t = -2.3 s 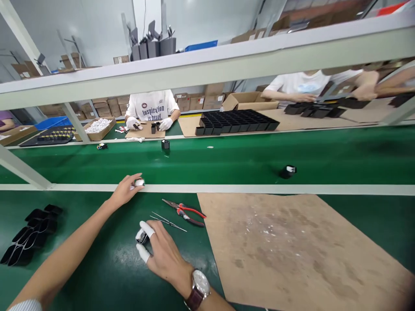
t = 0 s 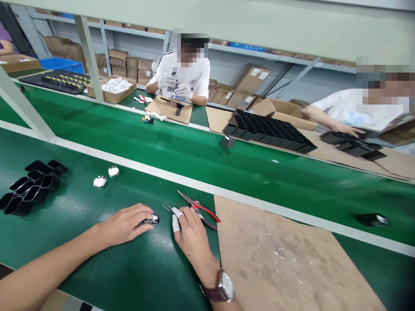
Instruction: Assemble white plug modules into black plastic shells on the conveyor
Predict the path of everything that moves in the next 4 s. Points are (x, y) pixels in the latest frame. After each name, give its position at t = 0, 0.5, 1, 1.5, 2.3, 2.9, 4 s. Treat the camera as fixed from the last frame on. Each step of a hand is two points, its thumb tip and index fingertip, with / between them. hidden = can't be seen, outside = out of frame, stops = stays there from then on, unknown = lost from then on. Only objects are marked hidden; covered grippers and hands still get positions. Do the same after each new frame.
black plastic shell with white plug module: (150, 220) (152, 218) (160, 219) (155, 201) (138, 150) stops
white plug module: (113, 172) (113, 172) (113, 172) (113, 172) (113, 172) (109, 174) (161, 200)
metal tweezers: (174, 212) (183, 217) (183, 217) (177, 210) (179, 205) (187, 215) (187, 215)
left hand: (150, 227)/(156, 220) (149, 226)/(154, 225) (154, 208)/(152, 216) (150, 196)/(145, 193) (81, 137)/(75, 126) (104, 181)/(104, 185) (152, 214)/(156, 191)
right hand: (179, 217)/(172, 210) (166, 229)/(153, 218) (158, 231)/(162, 209) (183, 216)/(176, 209) (184, 215)/(176, 208) (165, 222)/(155, 216) (170, 219)/(167, 205)

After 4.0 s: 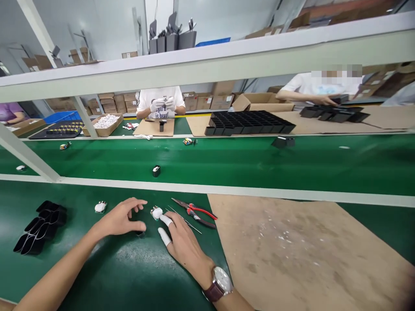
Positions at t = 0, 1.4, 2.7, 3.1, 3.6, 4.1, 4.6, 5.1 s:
white plug module: (157, 213) (154, 224) (151, 227) (148, 228) stops
metal tweezers: (185, 220) (185, 220) (185, 220) (185, 220) (185, 220) (175, 223) (163, 227) (160, 230)
black plastic shell: (139, 229) (136, 219) (140, 223) (140, 225) (137, 226) stops
left hand: (146, 226)/(148, 204) (144, 235)/(147, 214) (148, 236)/(155, 219) (151, 240)/(155, 222) (146, 238)/(153, 219) (148, 236)/(150, 223) (150, 237)/(150, 226) (150, 238)/(151, 227)
right hand: (164, 227)/(159, 215) (160, 231)/(156, 213) (158, 235)/(150, 217) (156, 240)/(152, 232) (163, 229)/(157, 216) (177, 224)/(169, 222) (170, 231)/(166, 240) (166, 232)/(162, 244)

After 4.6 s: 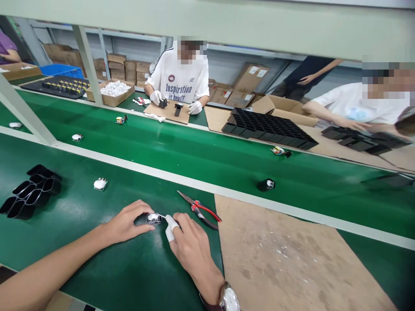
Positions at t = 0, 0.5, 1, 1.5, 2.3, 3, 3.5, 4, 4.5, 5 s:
white plug module: (153, 217) (150, 218) (148, 219) (149, 220) (165, 222) (171, 196) (191, 165) stops
metal tweezers: (167, 218) (163, 220) (164, 220) (166, 217) (185, 217) (180, 207) (180, 205) (178, 204) (175, 206) (185, 215)
black plastic shell: (152, 219) (146, 220) (143, 222) (145, 223) (168, 227) (176, 204) (197, 172) stops
white plug module: (77, 137) (77, 137) (77, 137) (77, 137) (77, 137) (77, 137) (77, 137) (158, 157) (147, 169) (125, 196)
white plug module: (15, 125) (15, 125) (15, 125) (15, 125) (15, 125) (15, 125) (15, 125) (15, 125) (15, 125) (93, 153)
left hand: (153, 227)/(155, 215) (152, 227)/(155, 216) (152, 227)/(156, 217) (152, 226)/(156, 216) (153, 224)/(155, 224) (151, 189)/(147, 187) (141, 159)/(140, 146) (141, 159)/(143, 151) (147, 172)/(150, 159) (106, 146)/(102, 138)
right hand: (176, 225)/(170, 233) (172, 226)/(165, 236) (171, 225)/(163, 225) (175, 220)/(167, 216) (163, 227)/(159, 210) (190, 216)/(179, 205) (190, 216)/(181, 202) (188, 216)/(179, 204) (182, 221)/(172, 212) (173, 229)/(159, 219)

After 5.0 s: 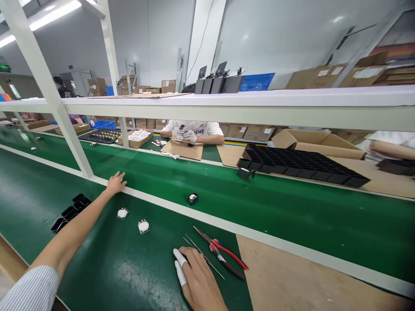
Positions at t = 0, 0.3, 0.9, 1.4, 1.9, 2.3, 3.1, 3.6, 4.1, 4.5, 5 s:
white plug module: (143, 226) (143, 226) (143, 226) (151, 235) (167, 250) (174, 247) (169, 251) (168, 252) (167, 253) (165, 252) (162, 250)
white plug module: (127, 184) (132, 189) (136, 214) stops
black plastic shell: hidden hidden (84, 205) (136, 226) (158, 242) (157, 244) (159, 247) (158, 249) (159, 252) stops
left hand: (131, 179)/(128, 172) (136, 190)/(139, 188) (91, 212)/(83, 211) (137, 234)/(135, 236) (159, 260)/(165, 226) (159, 259)/(163, 223) (159, 255)/(168, 237) (158, 256)/(171, 239) (159, 258)/(171, 241) (162, 263)/(172, 243) (158, 260)/(170, 242)
right hand: (189, 267)/(175, 253) (190, 273)/(173, 257) (176, 265)/(164, 252) (154, 240)/(150, 237) (173, 257)/(167, 237) (180, 253)/(175, 237) (176, 261)/(173, 238) (174, 262)/(170, 237) (174, 261)/(168, 237) (174, 264)/(168, 243) (165, 266)/(164, 255)

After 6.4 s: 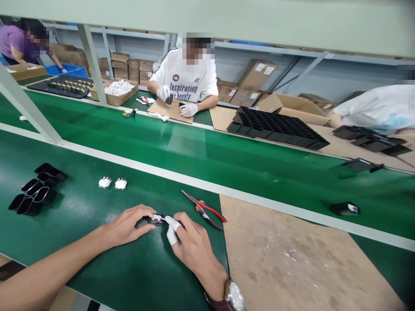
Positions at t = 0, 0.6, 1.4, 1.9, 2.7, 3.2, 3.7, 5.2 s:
metal tweezers: (170, 220) (169, 220) (177, 213) (185, 218) (181, 207) (188, 215) stops
white plug module: (157, 218) (156, 219) (162, 219) hidden hidden (132, 152) stops
white plug module: (121, 184) (121, 184) (121, 184) (121, 184) (121, 184) (121, 184) (118, 184) (158, 218)
black plastic shell: (155, 220) (153, 222) (158, 220) (153, 210) (132, 151) (134, 156) stops
black plastic shell: hidden hidden hidden hidden hidden (45, 172) (87, 161) (147, 214)
left hand: (152, 227)/(155, 217) (153, 229)/(155, 216) (151, 227)/(159, 228) (143, 195)/(143, 198) (131, 151)/(131, 147) (51, 163)/(51, 163) (90, 165)/(93, 153) (145, 220)/(155, 198)
right hand: (176, 226)/(167, 221) (176, 226)/(169, 232) (183, 219)/(175, 215) (172, 223)/(164, 217) (192, 219)/(179, 211) (172, 223)/(161, 215) (117, 194)/(117, 188) (166, 226)/(165, 210)

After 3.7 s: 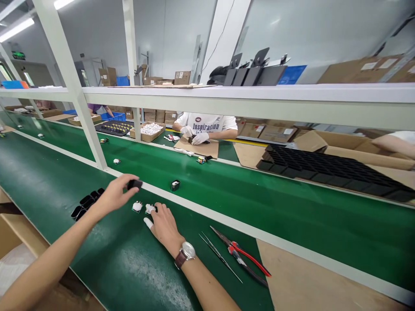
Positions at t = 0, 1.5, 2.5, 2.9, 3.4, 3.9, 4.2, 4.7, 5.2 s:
white plug module: (150, 209) (190, 247) (189, 247) (191, 248) (187, 249) (184, 248) (188, 253) stops
black plastic shell: (134, 185) (178, 243) (180, 247) (181, 246) (182, 248) (184, 251) (188, 256) stops
white plug module: (116, 162) (116, 162) (116, 162) (116, 162) (116, 162) (116, 162) (116, 162) (184, 191) (170, 212)
left hand: (137, 188)/(138, 179) (175, 250)/(186, 226) (179, 254)/(188, 230) (179, 254)/(189, 229) (181, 258)/(190, 232) (180, 260)/(188, 231) (179, 211)/(185, 201) (181, 192)/(185, 189) (181, 254)/(188, 229)
right hand: (149, 218)/(150, 212) (198, 258)/(197, 238) (201, 262)/(194, 239) (200, 262)/(194, 241) (201, 267)/(195, 267) (191, 262)/(184, 250) (194, 264)/(188, 245) (194, 266)/(185, 257) (215, 253)/(214, 240)

